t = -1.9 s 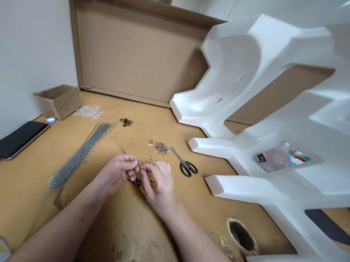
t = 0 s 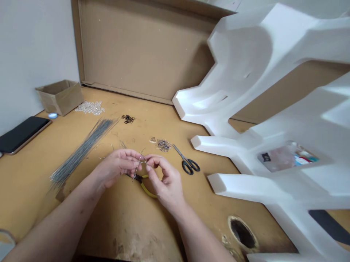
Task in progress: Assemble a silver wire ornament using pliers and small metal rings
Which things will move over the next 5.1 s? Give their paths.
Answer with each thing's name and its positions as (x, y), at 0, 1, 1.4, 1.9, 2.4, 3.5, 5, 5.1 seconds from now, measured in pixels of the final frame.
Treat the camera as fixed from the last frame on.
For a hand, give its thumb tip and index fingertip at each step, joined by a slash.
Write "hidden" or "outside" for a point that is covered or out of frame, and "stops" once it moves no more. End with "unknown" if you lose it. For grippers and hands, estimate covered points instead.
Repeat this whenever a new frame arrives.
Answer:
thin silver wire ornament: (142, 160) (142, 164) (142, 163) (142, 166) (143, 168) stops
left hand: (142, 164)/(143, 159) (144, 160)/(140, 161) (147, 159)/(142, 163) (146, 159)/(141, 163) (148, 160)/(142, 164) stops
right hand: (148, 165)/(148, 170) (142, 167)/(144, 170) (141, 167)/(143, 170) (142, 166)/(143, 168) (142, 167)/(144, 171) (145, 162)/(148, 169) stops

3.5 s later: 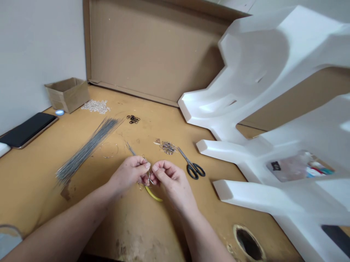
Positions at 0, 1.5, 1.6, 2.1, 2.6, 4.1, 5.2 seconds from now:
thin silver wire ornament: (149, 173) (150, 174) (150, 173) (151, 166) (153, 162) stops
left hand: (155, 164)/(149, 169) (156, 164)/(149, 170) (155, 163)/(149, 168) (155, 173)/(150, 164) (153, 169)/(150, 160) (148, 164)/(149, 165) (150, 162)/(147, 166)

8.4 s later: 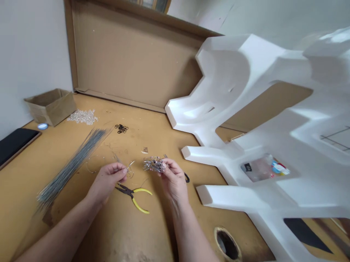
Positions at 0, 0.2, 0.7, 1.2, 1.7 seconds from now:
left hand: (130, 170)/(126, 174) (127, 167)/(125, 171) (121, 169)/(123, 174) stops

